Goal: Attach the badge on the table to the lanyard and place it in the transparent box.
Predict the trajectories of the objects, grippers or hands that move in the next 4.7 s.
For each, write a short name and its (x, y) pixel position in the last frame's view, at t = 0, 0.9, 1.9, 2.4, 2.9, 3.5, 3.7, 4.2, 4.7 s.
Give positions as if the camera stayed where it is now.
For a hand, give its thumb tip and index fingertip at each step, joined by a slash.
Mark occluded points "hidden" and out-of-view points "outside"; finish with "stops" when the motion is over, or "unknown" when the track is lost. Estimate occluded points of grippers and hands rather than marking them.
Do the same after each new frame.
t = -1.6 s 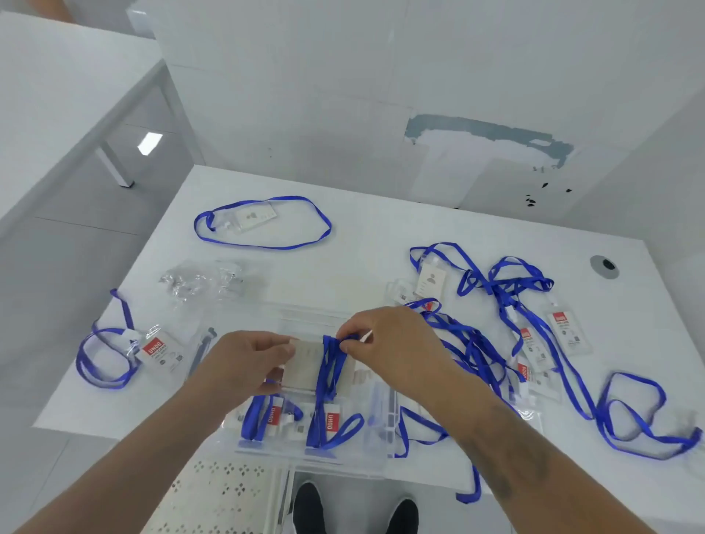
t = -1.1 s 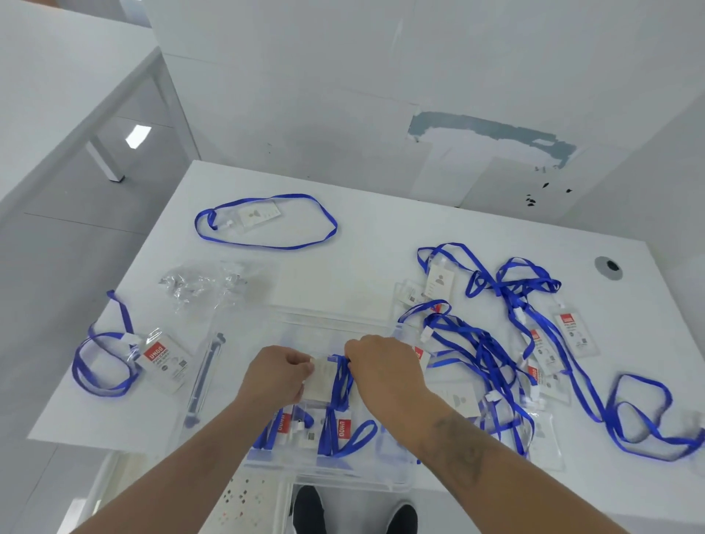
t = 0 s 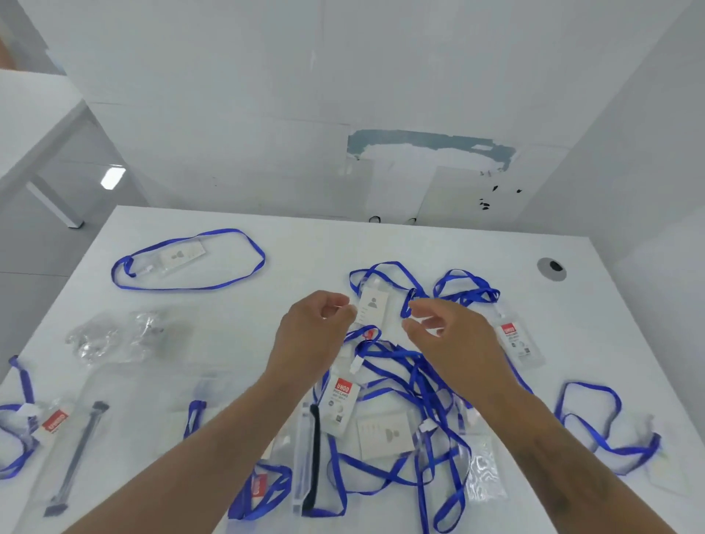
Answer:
clear badge holder with blue lanyard: (373, 305) (393, 291) (395, 266) (391, 290) (381, 286) (348, 364) (307, 335) (255, 405) (223, 455)
left hand: (350, 304)/(352, 299) (381, 290)/(388, 284) (377, 271)/(377, 270) (371, 292)/(372, 300) (368, 304)/(371, 302) (326, 372)/(325, 376) (286, 355)/(284, 347) (232, 412)/(231, 411) (183, 439)/(184, 450)
right hand: (407, 318)/(408, 301) (395, 294)/(402, 275) (432, 255)/(412, 270) (373, 316)/(380, 331) (406, 324)/(406, 352) (374, 289)/(359, 290) (334, 369)/(345, 400) (249, 386)/(253, 383) (218, 444)/(222, 430)

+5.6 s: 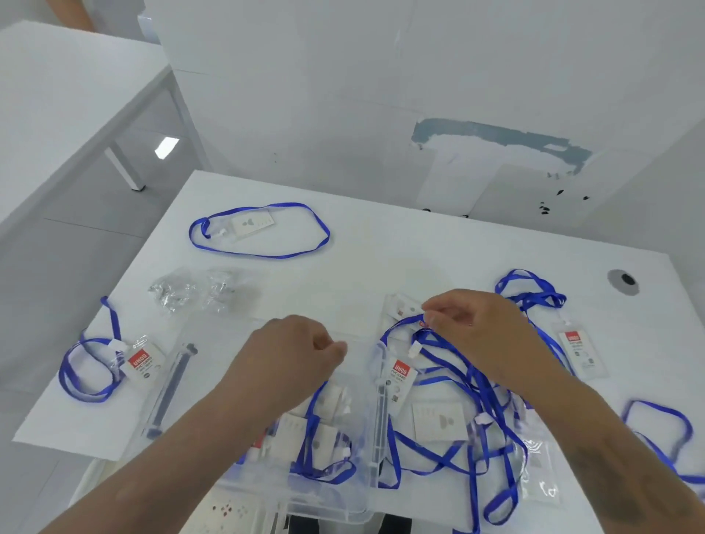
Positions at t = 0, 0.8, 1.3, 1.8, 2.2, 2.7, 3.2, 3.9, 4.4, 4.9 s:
red-label badge with blue lanyard: (403, 310) (406, 311) (409, 315) (463, 264) (486, 182) (504, 244) (462, 253) (399, 286) (306, 351) (265, 388)
left hand: (340, 340)/(324, 365) (405, 290)/(397, 290) (413, 299)/(405, 292) (451, 250)/(452, 248) (471, 175)/(480, 169) (477, 238)/(476, 235) (443, 258)/(445, 254) (369, 294)/(371, 286) (272, 351)/(277, 341) (232, 378)/(238, 376)
right hand: (425, 311)/(417, 310) (417, 307)/(426, 290) (418, 307)/(424, 300) (488, 255)/(487, 248) (574, 257)/(543, 259) (546, 258)/(549, 289) (481, 302)/(459, 326) (429, 315)/(420, 334) (311, 342)/(308, 333) (269, 378)/(264, 366)

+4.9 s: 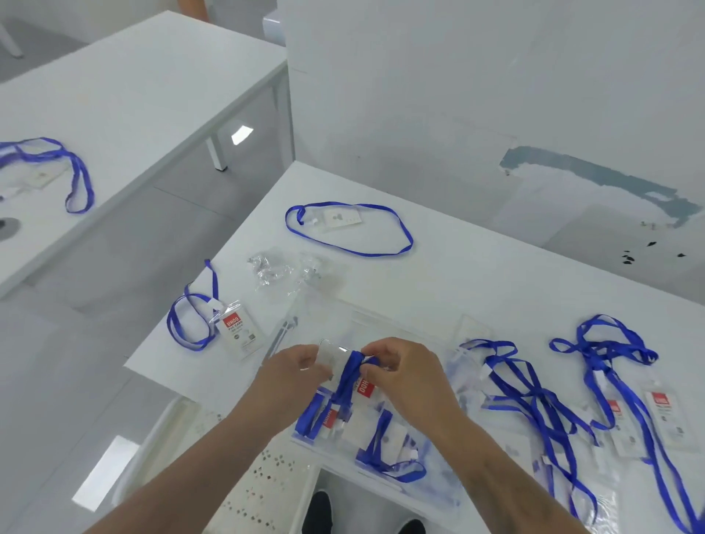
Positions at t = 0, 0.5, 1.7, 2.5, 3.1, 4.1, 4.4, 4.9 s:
clear badge holder with blue lanyard: (471, 339) (471, 339) (482, 336) (515, 295) (643, 196) (648, 321) (621, 289) (617, 327)
left hand: (332, 357)/(336, 357) (333, 346)/(332, 326) (484, 318)/(468, 318) (511, 278)/(512, 277) (625, 188)/(629, 187) (627, 317)/(604, 311) (618, 295)/(610, 292) (587, 325)/(574, 320)
right hand: (362, 365)/(360, 353) (355, 360)/(351, 337) (506, 329)/(498, 320) (527, 297)/(526, 292) (688, 241)/(653, 239) (691, 267)/(680, 271) (626, 323)/(619, 346) (676, 295)/(667, 295)

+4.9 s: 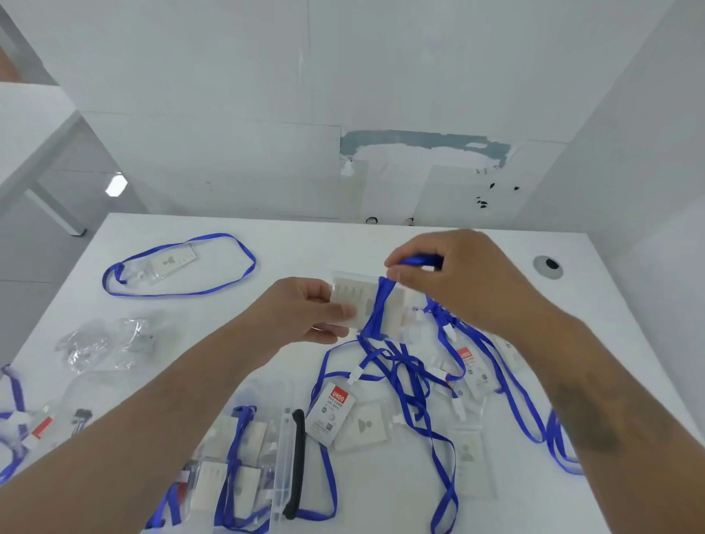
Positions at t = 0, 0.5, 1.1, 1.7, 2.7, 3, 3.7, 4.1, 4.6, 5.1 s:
clear badge holder with blue lanyard: (372, 307) (334, 308) (240, 426) (166, 479) hidden hidden hidden (162, 490) stops
red-label badge with blue lanyard: (329, 411) (329, 411) (329, 411) (329, 411) (329, 411) (331, 412) (358, 336) (371, 313) (372, 289) (377, 237)
left hand: (355, 312)/(351, 308) (315, 323)/(308, 322) (187, 455)/(189, 445) (112, 425)/(131, 403) (336, 345)/(344, 346) (341, 368)/(336, 365) (353, 355)/(345, 344) (354, 315)/(347, 305) (351, 278)/(353, 274) (354, 226)/(362, 223)
right hand: (391, 265)/(386, 268) (343, 368)/(348, 396) (208, 414)/(211, 400) (149, 461)/(147, 456) (372, 368)/(362, 359) (361, 376)/(345, 361) (390, 320)/(395, 320) (421, 295)/(417, 300) (435, 289)/(429, 297) (421, 287)/(402, 281)

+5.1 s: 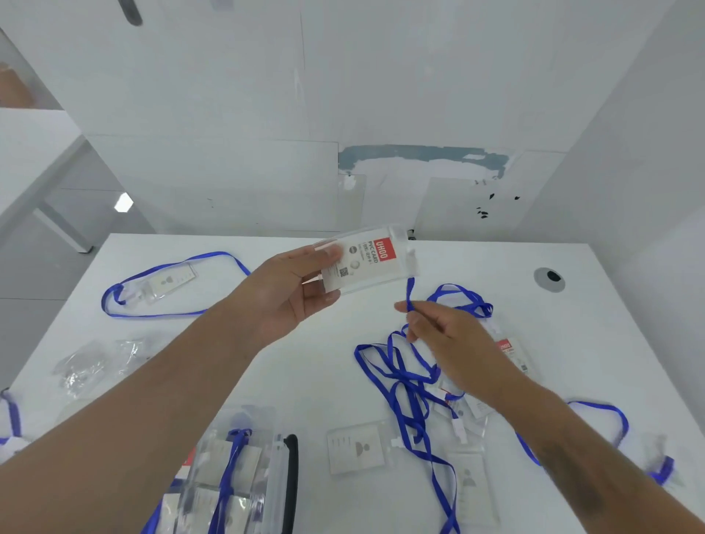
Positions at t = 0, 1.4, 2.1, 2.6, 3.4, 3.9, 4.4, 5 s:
red-label badge with blue lanyard: (367, 259) (368, 354) (245, 381) (201, 472) (236, 452) stops
clear badge holder with blue lanyard: (356, 448) (356, 448) (356, 448) (356, 448) (356, 448) (356, 448) (379, 443) (390, 378)
left hand: (341, 249)/(351, 246) (343, 321)/(352, 321) (221, 357)/(230, 355) (144, 470)/(154, 459) (178, 424)/(184, 415) (348, 412)/(357, 397) (366, 451)/(358, 414) (385, 371)/(384, 371)
right hand: (413, 309)/(394, 302) (373, 272)/(369, 275) (245, 364)/(241, 355) (185, 444)/(184, 441) (215, 424)/(213, 411) (380, 426)/(376, 403) (389, 455)/(385, 412) (423, 382)/(427, 378)

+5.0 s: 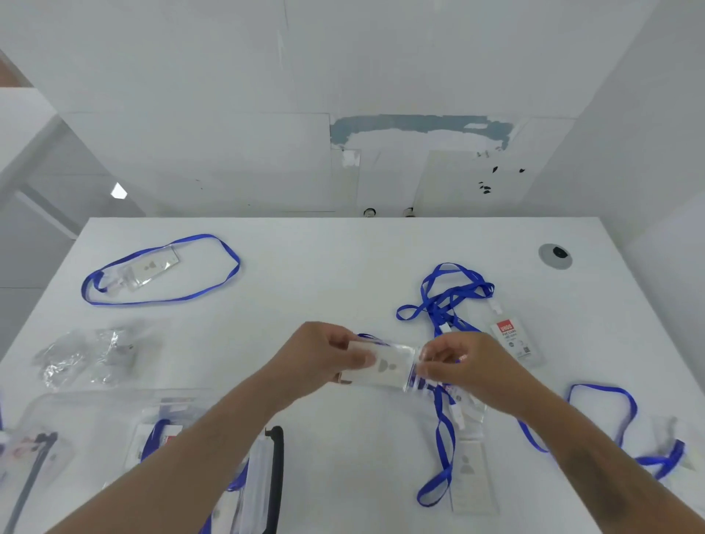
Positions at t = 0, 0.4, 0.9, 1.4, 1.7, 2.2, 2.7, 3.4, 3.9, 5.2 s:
clear badge holder with blue lanyard: (380, 366) (361, 287) (352, 283) (361, 352) (330, 292) (333, 354) (282, 320) (130, 488) (197, 446) (218, 454)
left hand: (374, 359)/(372, 358) (337, 277)/(346, 275) (335, 270)/(337, 272) (337, 333)/(340, 326) (309, 288)/(314, 282) (312, 338)/(316, 332) (262, 310)/(260, 308) (116, 458)/(121, 442) (60, 445)/(68, 439) (454, 392)/(452, 388)
right hand: (415, 369)/(420, 365) (431, 308)/(418, 317) (332, 336)/(354, 367) (374, 261)/(373, 257) (350, 341)/(329, 356) (354, 262)/(346, 262) (308, 376)/(310, 397) (141, 456)/(132, 451) (122, 489)/(134, 482) (465, 385)/(484, 354)

